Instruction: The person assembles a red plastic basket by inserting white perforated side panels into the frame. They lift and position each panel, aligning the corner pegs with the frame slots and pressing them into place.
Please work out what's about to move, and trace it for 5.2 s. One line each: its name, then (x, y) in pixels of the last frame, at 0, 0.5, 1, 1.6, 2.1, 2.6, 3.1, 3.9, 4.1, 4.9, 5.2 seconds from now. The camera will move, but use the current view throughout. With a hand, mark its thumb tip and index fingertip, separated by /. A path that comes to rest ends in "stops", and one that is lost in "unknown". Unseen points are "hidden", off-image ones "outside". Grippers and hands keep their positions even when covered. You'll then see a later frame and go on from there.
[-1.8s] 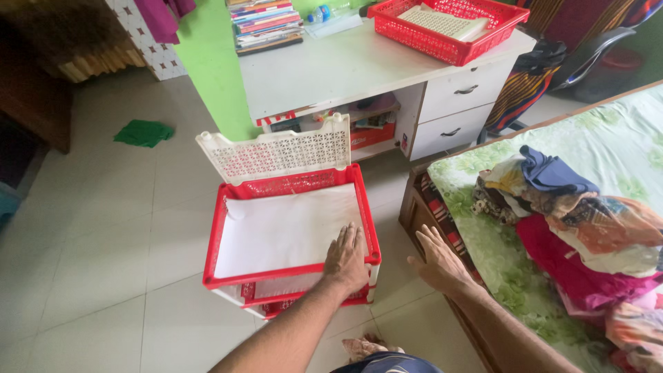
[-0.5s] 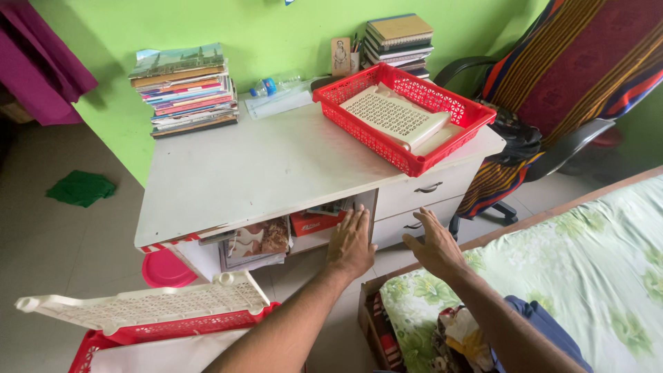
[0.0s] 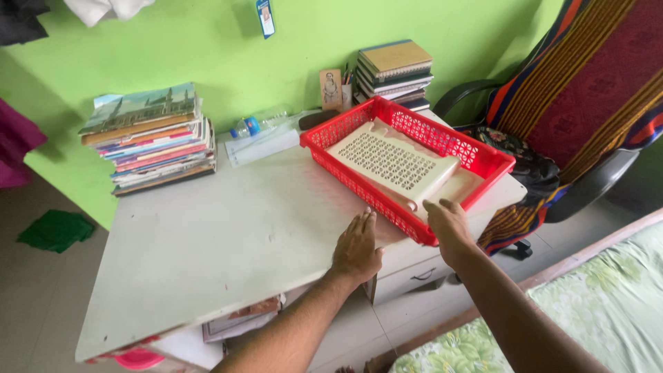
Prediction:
white perforated side panel: (392, 163) (392, 163) (389, 143) (372, 158) (334, 285) outside outside outside outside outside outside
left hand: (383, 249)/(371, 211) (374, 196)/(364, 166) (370, 199)/(359, 172) (340, 185)/(352, 196) (304, 289)/(346, 276) outside outside outside outside outside outside
right hand: (428, 202)/(438, 206) (428, 193)/(432, 203) (417, 163)/(417, 163) (396, 217)/(394, 201) (406, 348)/(382, 339) outside outside outside outside outside outside

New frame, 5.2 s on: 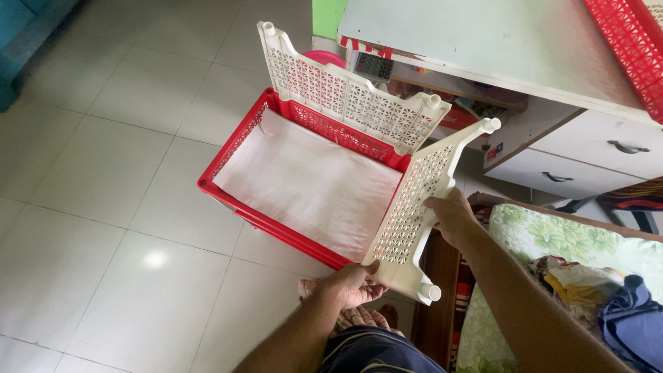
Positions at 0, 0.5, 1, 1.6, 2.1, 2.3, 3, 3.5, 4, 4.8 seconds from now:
white perforated side panel: (414, 209) (414, 206) (412, 187) (404, 186) (385, 180) (384, 181) (390, 185) (406, 189) (435, 204) (506, 244)
left hand: (378, 259)/(384, 272) (376, 258)/(385, 270) (364, 256)/(369, 261) (362, 256)/(359, 258) (337, 244)/(349, 251) (343, 245)/(351, 250) (353, 250)/(358, 254) (369, 263)/(369, 270) (352, 245)/(360, 256) (427, 209)/(426, 225)
right hand: (425, 201)/(434, 191) (419, 196)/(428, 185) (383, 201)/(406, 184) (392, 259)/(391, 235) (411, 276)/(400, 263) (417, 270)/(408, 253) (444, 183)/(452, 160) (447, 119)/(448, 114) (514, 156)/(511, 141) (585, 321)/(577, 315)

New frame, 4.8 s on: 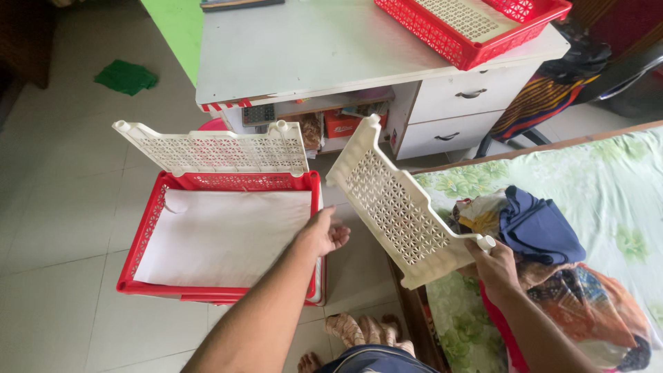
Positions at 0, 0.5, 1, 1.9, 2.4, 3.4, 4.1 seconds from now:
white perforated side panel: (394, 207) (343, 221) (328, 220) (311, 215) (294, 220) (285, 213) (288, 201)
red plastic basket rack: (226, 236) (226, 236) (226, 236) (226, 236) (226, 236) (215, 236) (211, 240)
left hand: (332, 208)/(339, 221) (332, 292)/(327, 289) (325, 300)/(324, 292) (318, 297)/(321, 290) (311, 317)/(309, 295) (306, 289)/(302, 296) (297, 292)/(292, 299)
right hand: (468, 240)/(465, 239) (390, 266)/(387, 257) (354, 273)/(359, 265) (298, 277)/(319, 265) (294, 290)/(312, 260) (274, 302)/(292, 267) (271, 301)/(285, 270)

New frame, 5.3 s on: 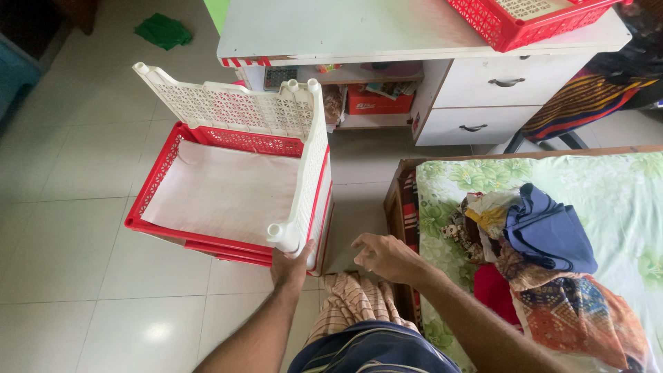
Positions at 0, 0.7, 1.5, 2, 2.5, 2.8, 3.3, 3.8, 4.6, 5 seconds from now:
white perforated side panel: (309, 171) (275, 211) (252, 211) (271, 230) (276, 245) (274, 241) (290, 186) (288, 183) (291, 173) (230, 229)
red plastic basket rack: (226, 195) (209, 196) (155, 175) (183, 174) (180, 164) (183, 152) (180, 122) (177, 126) (181, 122) (176, 119)
left hand: (312, 242)/(289, 243) (256, 276)/(243, 273) (271, 195)/(274, 223) (291, 184)/(291, 189) (303, 209)/(302, 207) (300, 210)/(303, 208) (281, 162)/(295, 176) (291, 165)/(297, 174) (294, 162)/(299, 169) (293, 157)/(287, 165)
right hand: (360, 260)/(356, 245) (376, 240)/(375, 232) (308, 176)/(307, 162) (306, 167)/(307, 179) (297, 179)/(301, 190) (293, 174)/(292, 197) (291, 168)/(291, 198) (296, 159)/(296, 182) (293, 157)/(300, 171) (294, 146)/(288, 159)

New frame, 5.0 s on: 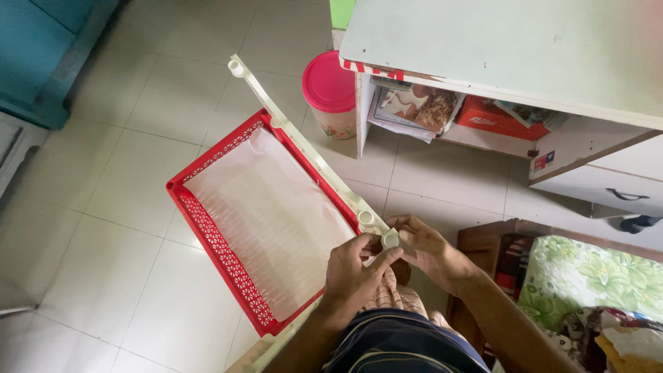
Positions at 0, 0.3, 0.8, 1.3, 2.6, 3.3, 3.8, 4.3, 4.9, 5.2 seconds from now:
white perforated side panel: (300, 324) (303, 324) (315, 315) (316, 313) (343, 288) (334, 299) (330, 304) (356, 286) (357, 292) (355, 292)
red plastic basket rack: (269, 223) (274, 225) (270, 227) (270, 222) (261, 235) (259, 250) (262, 251) (274, 240) (268, 236) (266, 235)
left hand: (402, 251)/(388, 246) (409, 275)/(386, 251) (406, 247)/(391, 242) (405, 255)/(388, 257) (349, 291)/(334, 279) (279, 360)/(268, 347) (236, 313)/(243, 320) (277, 337)/(281, 335) (287, 338)/(271, 328) (287, 337)/(268, 324)
right hand: (406, 232)/(387, 225) (399, 199)/(389, 211) (384, 192)/(378, 208) (394, 193)/(376, 208) (416, 203)/(404, 212) (367, 264)/(369, 269) (350, 276)/(364, 293) (301, 356)/(309, 329) (302, 358)/(310, 333) (299, 348)/(307, 329)

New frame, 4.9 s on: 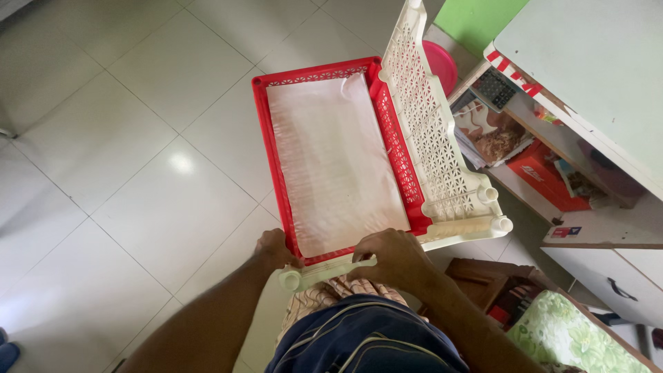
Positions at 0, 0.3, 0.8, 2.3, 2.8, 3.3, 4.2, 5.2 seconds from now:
white perforated side panel: (399, 252) (397, 252) (390, 251) (395, 271) (407, 266) (404, 258) (395, 265) (398, 260)
red plastic basket rack: (337, 166) (334, 164) (333, 164) (352, 191) (344, 190) (323, 190) (310, 190) (328, 187)
left hand: (301, 268)/(285, 253) (300, 267)/(284, 248) (294, 257)/(287, 254) (300, 285)/(284, 270) (297, 298)/(286, 277) (300, 287)/(293, 266) (301, 285)/(285, 269) (303, 289)/(286, 270)
right hand: (350, 281)/(360, 264) (347, 272)/(357, 261) (395, 203)/(398, 226) (414, 194)/(417, 221) (328, 237)/(334, 202) (312, 232)/(324, 214) (312, 198)/(327, 186) (362, 220)/(377, 203)

